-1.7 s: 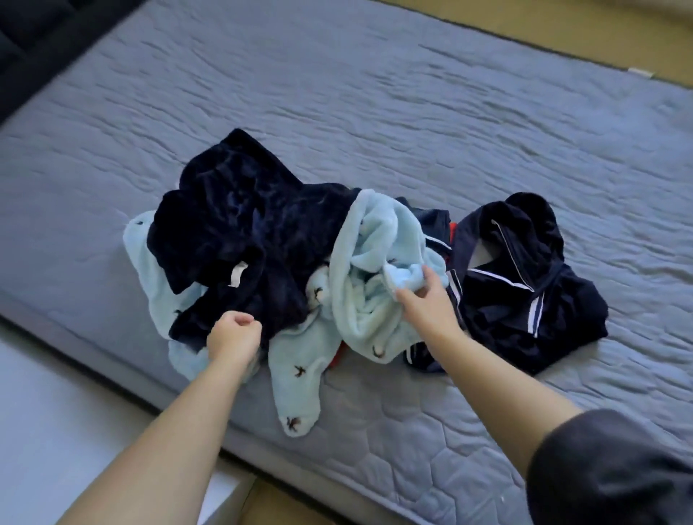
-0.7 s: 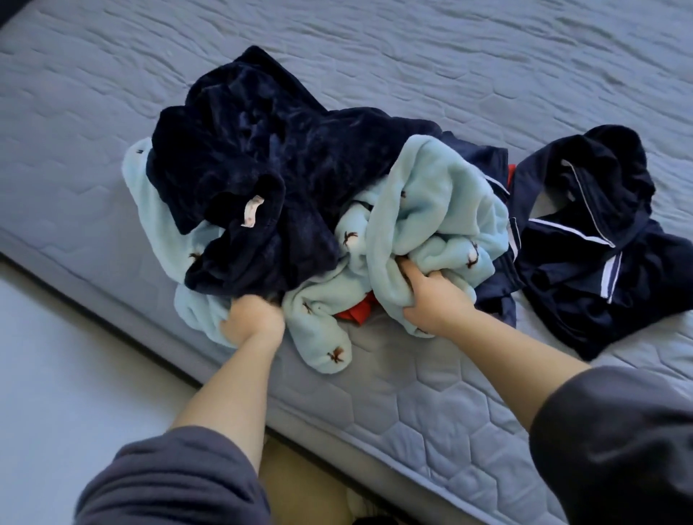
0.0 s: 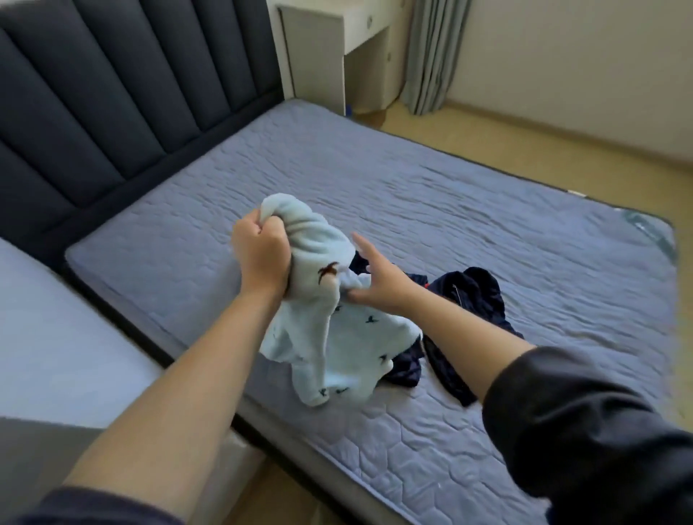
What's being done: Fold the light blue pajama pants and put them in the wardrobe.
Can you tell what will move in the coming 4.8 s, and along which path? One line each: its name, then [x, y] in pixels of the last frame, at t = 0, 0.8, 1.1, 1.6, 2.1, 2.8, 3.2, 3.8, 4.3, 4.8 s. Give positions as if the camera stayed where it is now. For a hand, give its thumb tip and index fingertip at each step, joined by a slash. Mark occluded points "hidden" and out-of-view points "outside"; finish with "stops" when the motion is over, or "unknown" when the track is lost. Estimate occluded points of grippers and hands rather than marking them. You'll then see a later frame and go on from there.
light blue pajama pants: [325, 308] outside outside outside outside outside outside outside hidden hidden
right hand: [337, 296]/[352, 233] outside unknown

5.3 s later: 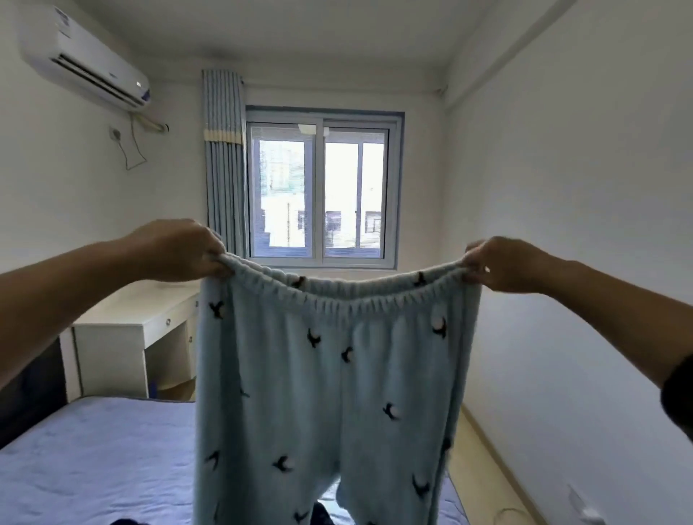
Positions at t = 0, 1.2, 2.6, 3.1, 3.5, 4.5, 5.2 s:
light blue pajama pants: [336, 390] [367, 373] [375, 343] [374, 351] [400, 359] [396, 394] [375, 377]
left hand: [231, 271]/[220, 276] [257, 250]/[242, 252] [361, 254]/[361, 247] [367, 283]/[374, 279] [379, 363]/[399, 357] [332, 338]/[335, 332] [309, 289]/[306, 287]
right hand: [464, 275]/[473, 280] [477, 257]/[491, 262] [386, 272]/[381, 256] [401, 300]/[399, 288] [414, 295]/[412, 284] [450, 322]/[420, 313] [454, 310]/[450, 311]

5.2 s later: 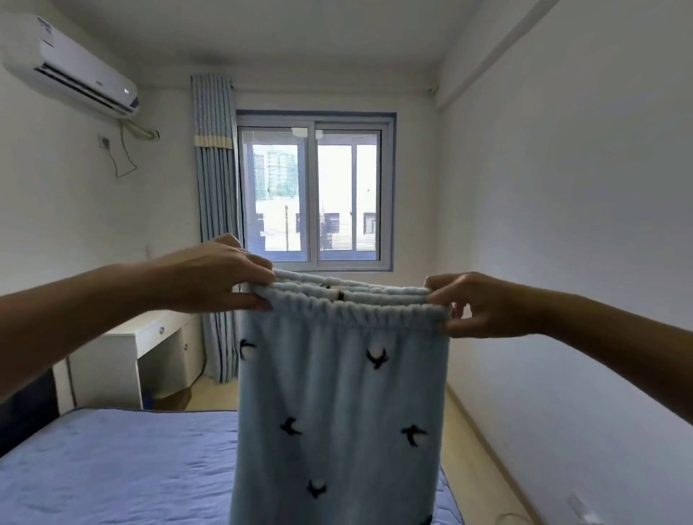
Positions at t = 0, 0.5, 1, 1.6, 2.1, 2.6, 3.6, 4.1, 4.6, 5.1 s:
light blue pajama pants: [341, 401] [376, 302] [394, 309] [428, 345] outside outside outside outside outside outside
left hand: [269, 307]/[269, 304] [293, 199]/[295, 180] [350, 214]/[352, 214] [378, 280]/[383, 274] outside outside outside outside outside outside
right hand: [427, 325]/[424, 325] [452, 170]/[462, 176] [438, 221]/[439, 216] [477, 291]/[484, 284] outside outside outside outside outside outside

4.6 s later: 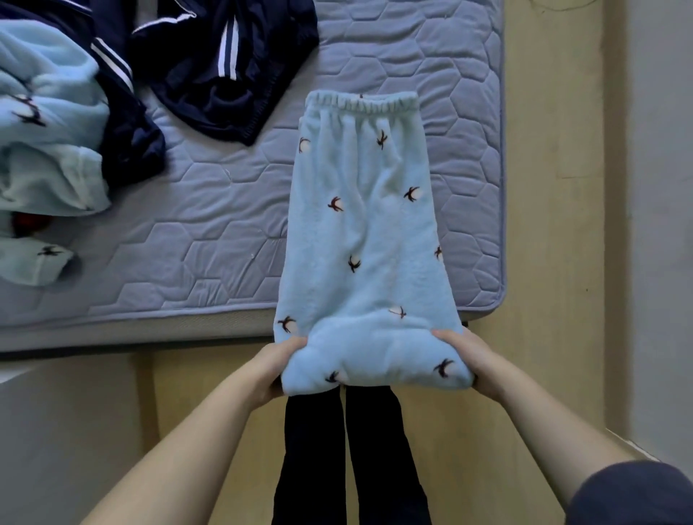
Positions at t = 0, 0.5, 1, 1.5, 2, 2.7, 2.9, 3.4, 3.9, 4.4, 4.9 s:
light blue pajama pants: [368, 254] [368, 161] [359, 125] [357, 147] [359, 192] hidden hidden hidden hidden hidden hidden
left hand: [315, 344]/[318, 351] [265, 121]/[295, 150] [346, 126]/[347, 79] [326, 143]/[295, 103] [285, 166]/[301, 180] unknown
right hand: [426, 334]/[421, 325] [449, 116]/[429, 133] [368, 124]/[373, 80] [388, 131]/[420, 103] [429, 174]/[405, 179] unknown

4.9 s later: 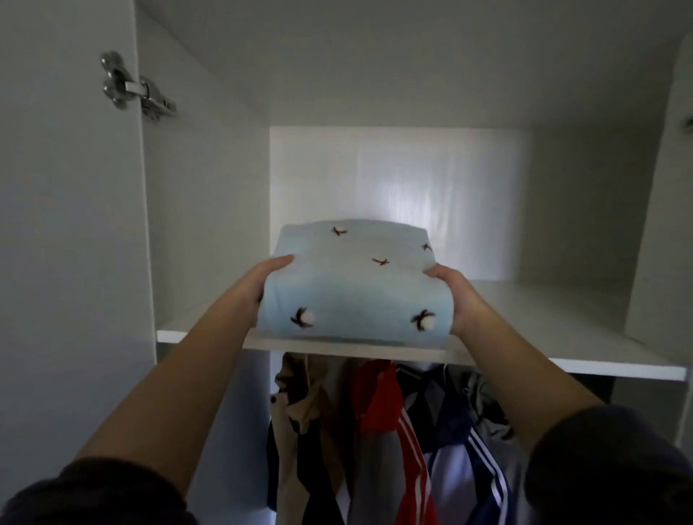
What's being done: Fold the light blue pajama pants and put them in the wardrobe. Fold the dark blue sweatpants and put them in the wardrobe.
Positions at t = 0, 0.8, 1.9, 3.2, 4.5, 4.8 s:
light blue pajama pants: [355, 284] [323, 277] [296, 257] hidden hidden hidden
left hand: [295, 260]/[304, 275] [301, 308]/[317, 263] [266, 271]/[276, 248] unknown
right hand: [420, 279]/[405, 278] [325, 306]/[329, 263] [315, 277]/[316, 253] unknown

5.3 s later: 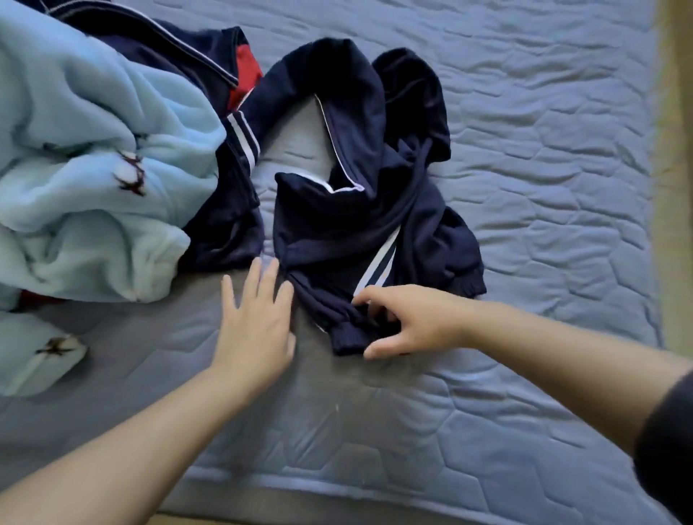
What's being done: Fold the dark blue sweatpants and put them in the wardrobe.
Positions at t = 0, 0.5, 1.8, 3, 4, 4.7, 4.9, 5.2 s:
dark blue sweatpants with white stripes: [374, 217] [389, 220] hidden hidden hidden hidden hidden hidden
left hand: [278, 338]/[279, 298] [335, 325]/[339, 307] unknown
right hand: [363, 350]/[356, 308] [453, 304]/[445, 293] unknown

